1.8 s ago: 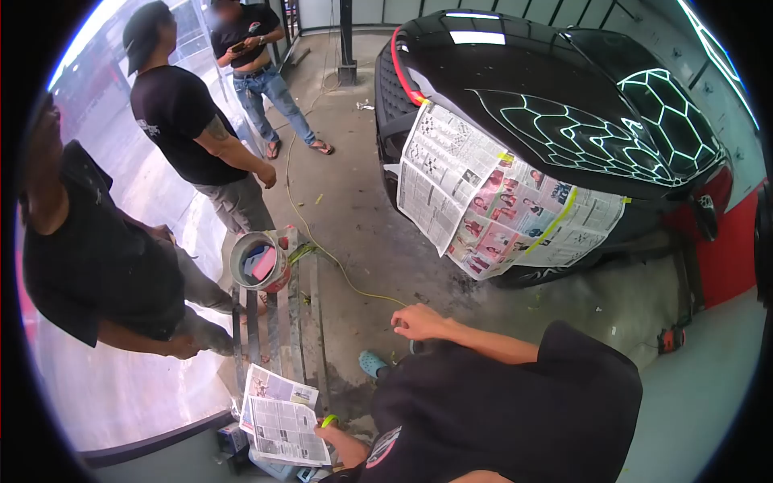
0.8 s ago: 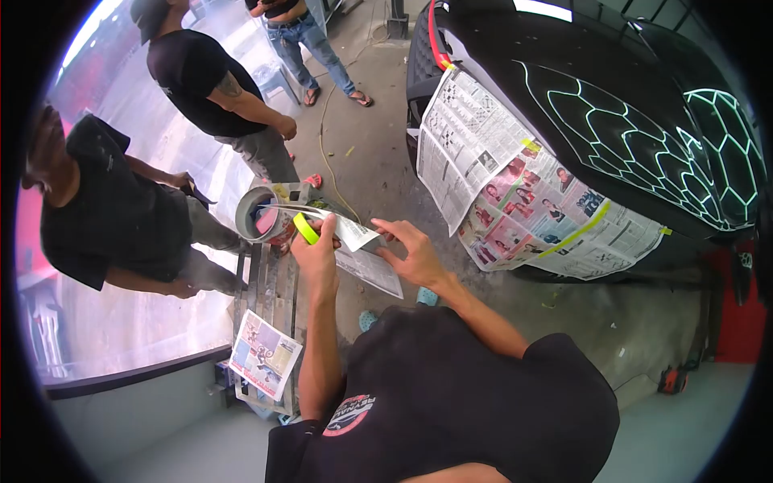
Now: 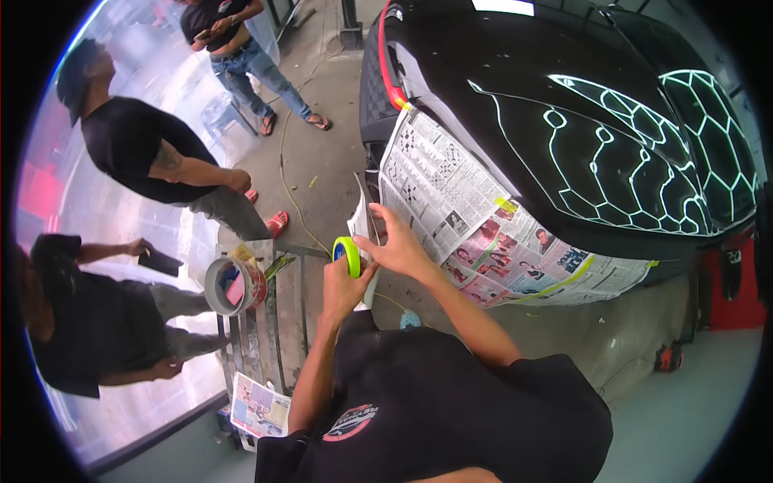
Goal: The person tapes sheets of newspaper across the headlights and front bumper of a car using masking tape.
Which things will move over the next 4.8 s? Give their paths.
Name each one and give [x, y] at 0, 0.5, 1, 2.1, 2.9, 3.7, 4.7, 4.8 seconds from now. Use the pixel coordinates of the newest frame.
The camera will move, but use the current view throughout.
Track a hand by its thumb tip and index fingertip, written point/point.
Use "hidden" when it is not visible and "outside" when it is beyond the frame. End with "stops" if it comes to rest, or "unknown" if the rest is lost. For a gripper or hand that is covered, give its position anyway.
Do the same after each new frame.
neon yellow masking tape roll: [347, 256] [295, 191] [285, 119] hidden [312, 54] [328, 62] [338, 56] [341, 55]
newspaper sheet with red dress photos: [361, 229] [323, 173] [311, 115] [296, 54] [350, 92] [363, 103] [366, 96] [368, 96]
left hand: [373, 263]/[361, 267] [312, 193]/[312, 202] [301, 114]/[301, 122] [252, 28]/[269, 26] [319, 62]/[315, 66] [335, 70]/[330, 72] [345, 65]/[342, 67] [349, 64]/[346, 66]
right hand: [362, 241]/[375, 209] [329, 178]/[338, 163] [315, 123]/[328, 135] [325, 64]/[336, 57] [352, 119]/[354, 125] [381, 135]/[368, 145] [400, 121]/[386, 127] [401, 122]/[388, 131]

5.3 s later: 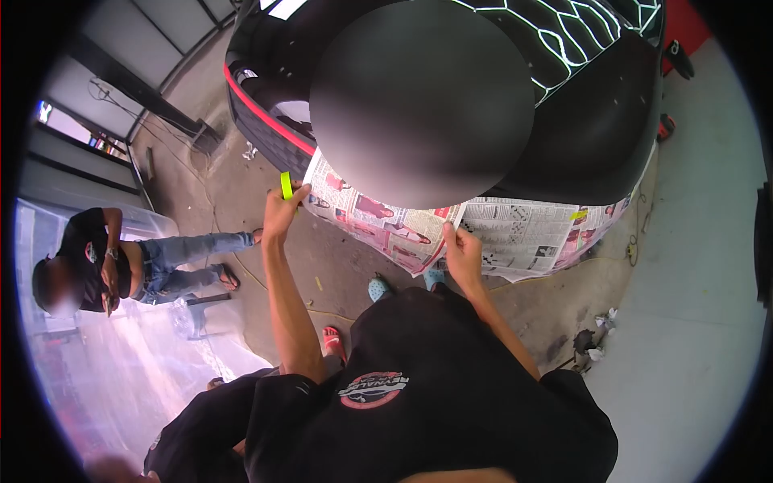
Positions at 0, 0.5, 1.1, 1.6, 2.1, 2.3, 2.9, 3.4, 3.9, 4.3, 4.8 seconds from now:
neon yellow masking tape roll: [286, 185] [295, 170] [294, 176] [294, 177] [293, 175] [293, 177] [293, 179] [294, 181] [299, 183] [301, 181] [366, 225]
newspaper sheet with red dress photos: [377, 220] [384, 214] [387, 220] [386, 224] [387, 217] [386, 221] [386, 221] [389, 223] [390, 224] [390, 222] [404, 223]
left hand: [307, 187]/[305, 190] [316, 168]/[315, 169] [315, 173]/[314, 174] [315, 175]/[314, 175] [315, 170]/[314, 171] [315, 173]/[315, 175] [314, 174]/[315, 176] [316, 175]/[316, 177] [319, 175]/[320, 176] [320, 171]/[320, 174] [391, 219]/[388, 217]
right hand: [446, 224]/[441, 236] [445, 220]/[455, 226] [455, 211]/[463, 217] [460, 208]/[467, 215] [457, 218]/[462, 236] [463, 211]/[464, 230] [464, 206]/[468, 220] [468, 203]/[475, 217] [454, 221]/[465, 225] [428, 235]/[430, 217] [430, 236]/[433, 216]

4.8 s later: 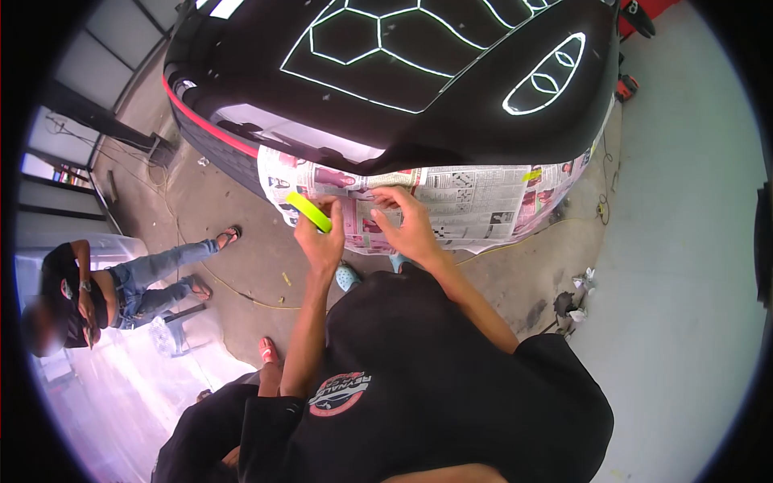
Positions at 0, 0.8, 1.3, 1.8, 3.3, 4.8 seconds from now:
neon yellow masking tape roll: [309, 211] [369, 223] [347, 231] [347, 239] [351, 238] [311, 187]
newspaper sheet with red dress photos: [347, 203] [332, 196] [319, 195] [313, 201] [315, 202] [356, 198]
left hand: [334, 202]/[331, 200] [369, 241]/[381, 227] [370, 249]/[364, 227] [373, 255]/[363, 234] [370, 250]/[366, 235] [366, 190]/[327, 186]
right hand: [375, 213]/[375, 192] [378, 219]/[376, 202] [373, 234]/[374, 221] [375, 236]/[376, 226] [378, 232]/[380, 225] [434, 190]/[438, 184]

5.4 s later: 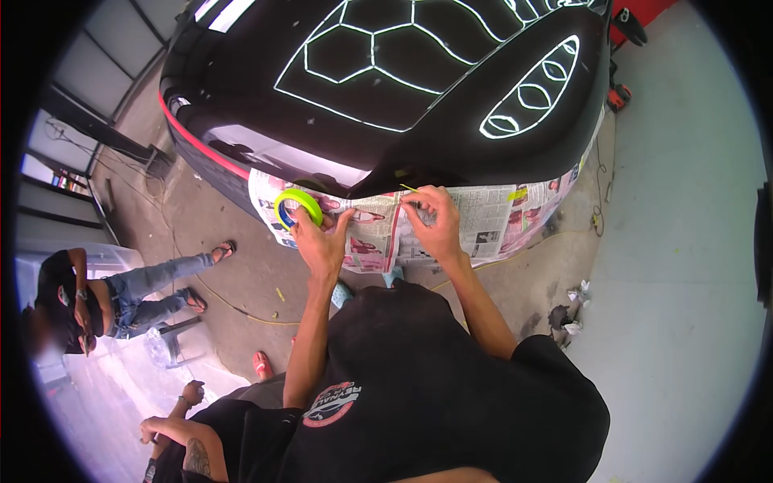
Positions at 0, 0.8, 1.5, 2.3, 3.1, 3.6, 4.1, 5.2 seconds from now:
neon yellow masking tape roll: [298, 210] [345, 188] [337, 193] [360, 211] [359, 204] [360, 189] [361, 188] [372, 191]
newspaper sheet with red dress photos: [336, 221] [321, 219] stops
short strip of yellow tape: [409, 188] [414, 184] [422, 176] [420, 194] [404, 198] [404, 196] [405, 197] [412, 196]
left hand: [351, 212]/[315, 211] [387, 203]/[373, 191] [382, 205]/[367, 195] [391, 224]/[378, 206] [394, 217]/[378, 206] [397, 199]/[382, 195] [398, 200]/[384, 196] [405, 204]/[397, 196]
right hand: [407, 207]/[416, 192] [407, 202]/[425, 186] [402, 198]/[432, 176] [425, 200]/[434, 194] [413, 196]/[419, 197] [411, 195]/[422, 199] [413, 193]/[434, 206] [417, 196]/[433, 202]

